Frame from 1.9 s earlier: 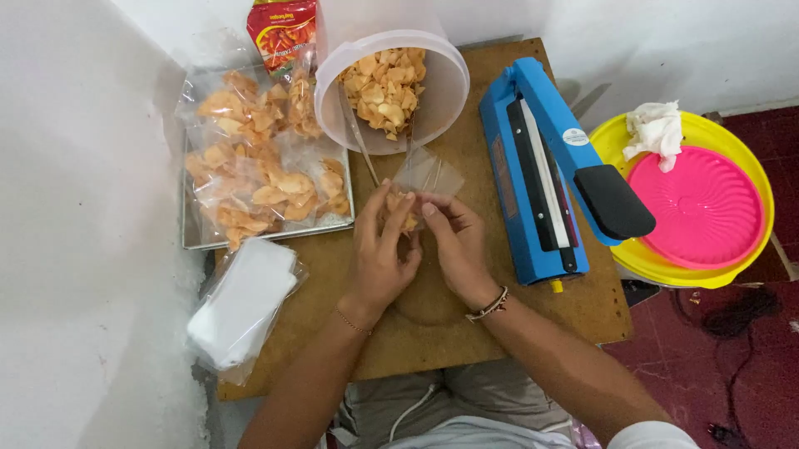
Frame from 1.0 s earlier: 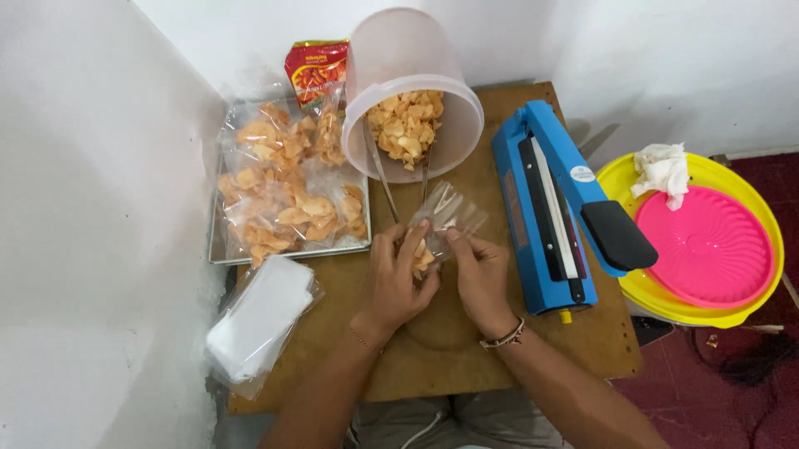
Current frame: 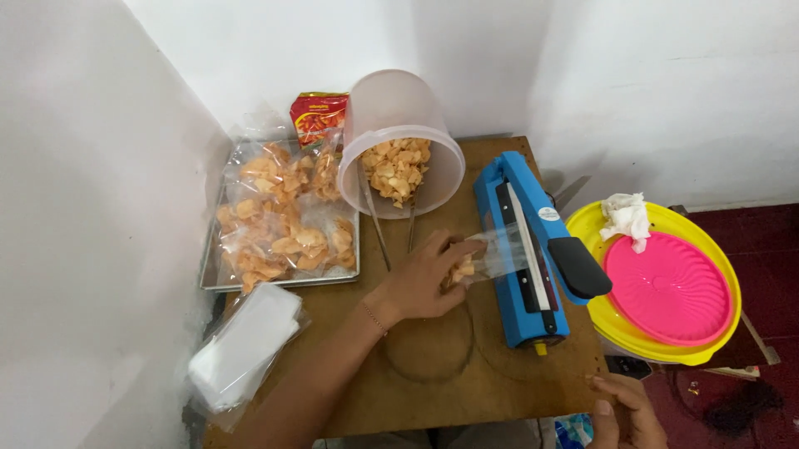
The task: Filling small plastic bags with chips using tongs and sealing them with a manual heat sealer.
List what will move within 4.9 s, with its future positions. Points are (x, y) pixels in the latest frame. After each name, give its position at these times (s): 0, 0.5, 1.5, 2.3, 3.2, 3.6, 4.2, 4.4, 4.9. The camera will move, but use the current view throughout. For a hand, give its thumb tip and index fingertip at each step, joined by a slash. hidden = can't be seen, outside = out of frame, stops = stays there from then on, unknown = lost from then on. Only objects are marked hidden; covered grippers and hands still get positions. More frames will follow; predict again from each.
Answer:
small clear bag of chips: (482, 259) (495, 247) stops
blue heat sealer: (531, 249) (531, 249) (523, 245) (516, 246) stops
left hand: (464, 286)/(482, 246) (475, 271)/(499, 235) (475, 261)/(492, 230) (473, 262)/(490, 232) stops
right hand: (605, 395)/(596, 383) (616, 368)/(623, 345) (534, 332)/(583, 306) (521, 339)/(563, 322) (513, 337)/(557, 325) stops

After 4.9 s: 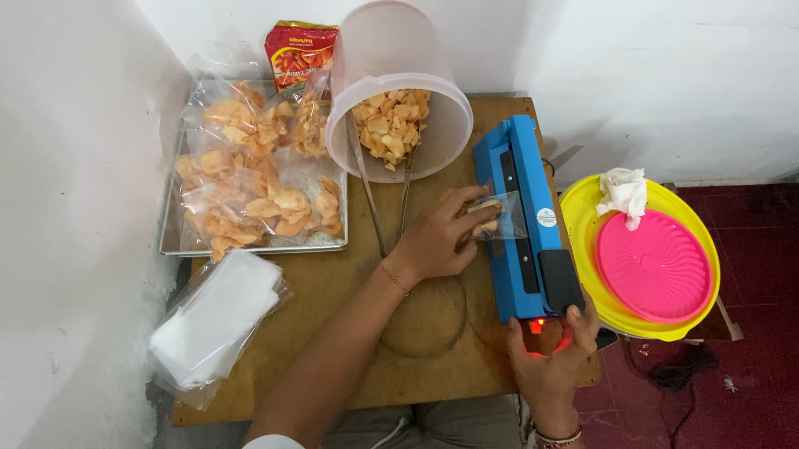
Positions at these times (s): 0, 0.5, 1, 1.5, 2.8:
small clear bag of chips: (496, 218) (497, 217) (497, 206) (394, 229) (228, 109)
left hand: (474, 235)/(498, 208) (476, 236)/(499, 205) (477, 223)/(496, 193) (394, 253)/(398, 206) (239, 117)/(203, 80)
right hand: (515, 320)/(570, 311) (513, 329)/(589, 304) (510, 334)/(602, 314) (514, 319)/(599, 299) (511, 319)/(584, 297)

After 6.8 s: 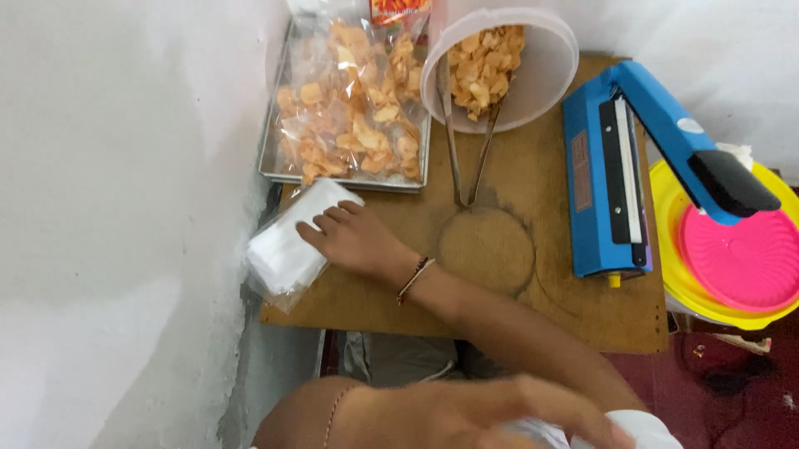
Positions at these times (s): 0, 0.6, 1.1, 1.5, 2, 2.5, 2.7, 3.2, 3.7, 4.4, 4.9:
small empty clear plastic bag: hidden hidden (372, 196) (487, 159) (496, 163) (463, 174) (466, 177) (472, 189) (475, 196) (485, 173) (479, 168)
left hand: outside (431, 419)/(436, 382) (294, 359)/(282, 346) (409, 158)/(422, 149) (475, 172)/(484, 128) (438, 144)/(436, 139) (439, 147)/(435, 142) (446, 154)/(431, 159) (490, 192)/(463, 185) (477, 178)/(474, 171) (481, 176)/(471, 160)
right hand: (328, 230)/(305, 225) (330, 232)/(325, 222) (384, 200)/(373, 183) (498, 159)/(504, 142) (506, 178)/(516, 153) (484, 195)/(482, 185) (489, 185)/(488, 183) (489, 189)/(489, 177) (481, 199)/(491, 182) (492, 182)/(499, 156) (487, 180)/(482, 162)

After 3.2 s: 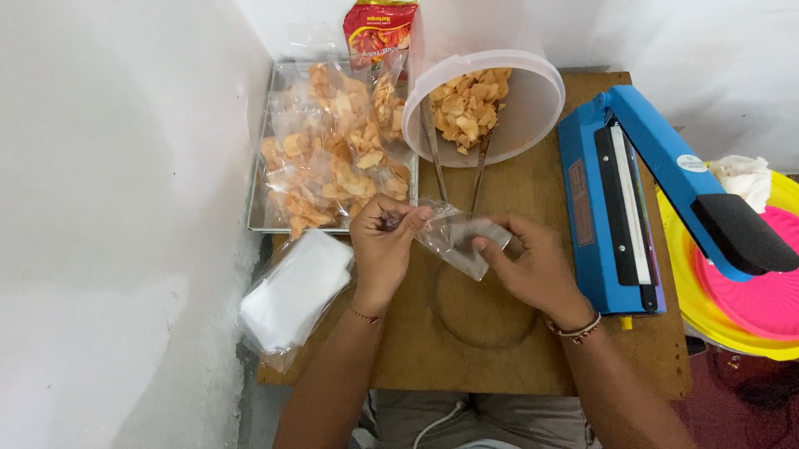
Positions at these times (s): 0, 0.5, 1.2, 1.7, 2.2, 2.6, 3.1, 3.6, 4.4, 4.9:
small empty clear plastic bag: (459, 238) (464, 245) (470, 222) (463, 218) (469, 227) (470, 238) (477, 241) (481, 237) (484, 227) (479, 212)
left hand: (427, 205)/(413, 211) (478, 243)/(450, 235) (463, 228)/(459, 221) (466, 227)/(454, 211) (464, 226)/(462, 217) (467, 227)/(457, 213) (472, 232)/(470, 226) (470, 230)/(462, 221) (474, 232)/(457, 220) (473, 225)/(467, 220)
right hand: (477, 237)/(476, 223) (471, 246)/(479, 228) (479, 232)/(483, 203) (473, 230)/(466, 212) (477, 231)/(471, 221) (474, 235)/(479, 224) (478, 233)/(479, 223) (492, 220)/(486, 218) (478, 233)/(469, 214) (486, 225)/(485, 210)

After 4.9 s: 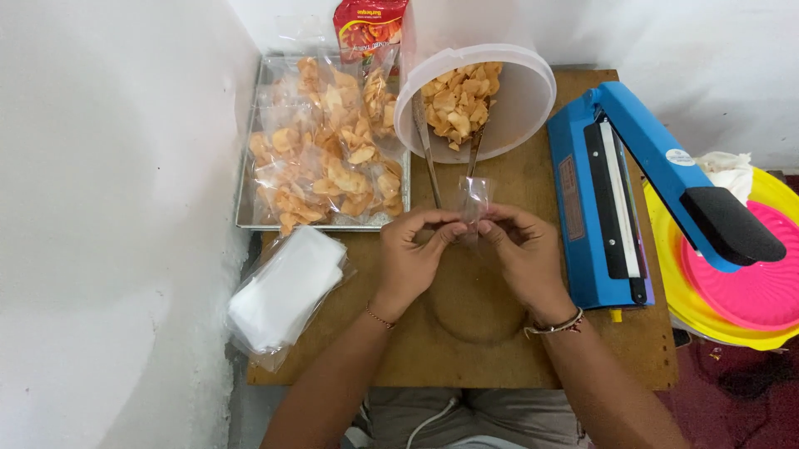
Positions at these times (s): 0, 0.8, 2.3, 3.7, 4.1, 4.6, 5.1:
small empty clear plastic bag: (473, 208) (500, 202) (468, 219) (410, 201) stops
metal tongs: (451, 162) (451, 162) (451, 162) (469, 142) (488, 107) (489, 98) (489, 93)
left hand: (467, 221)/(462, 216) (475, 228)/(472, 199) (455, 219)/(454, 210) (402, 193)/(393, 190) stops
right hand: (480, 221)/(479, 206) (490, 214)/(489, 205) (487, 221)/(484, 213) (470, 179)/(499, 152) (487, 127)/(516, 103) (507, 121)/(524, 105) (504, 118)/(523, 94)

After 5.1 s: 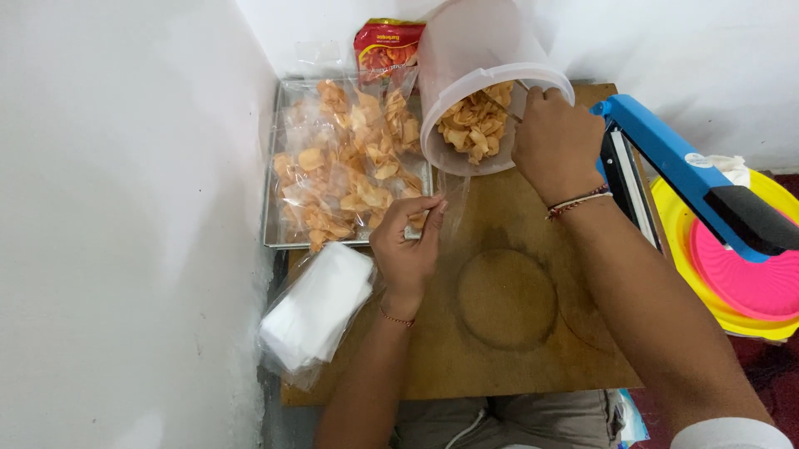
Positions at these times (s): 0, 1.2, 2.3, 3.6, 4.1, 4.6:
small empty clear plastic bag: (454, 206) (453, 205) (453, 191) (466, 204) (472, 207) (488, 219)
metal tongs: (512, 105) (516, 102) (530, 144) (597, 246) (611, 254) (618, 254)
left hand: (443, 201)/(438, 202) (444, 201)/(438, 199) (428, 201)/(437, 195) (442, 213)/(455, 208) (443, 214)/(456, 209) (477, 232)/(481, 218)
right hand: (525, 128)/(541, 104) (536, 124)/(539, 111) (549, 175)/(548, 159) (634, 293)/(628, 258) (654, 296)/(642, 259) (668, 297)/(654, 258)

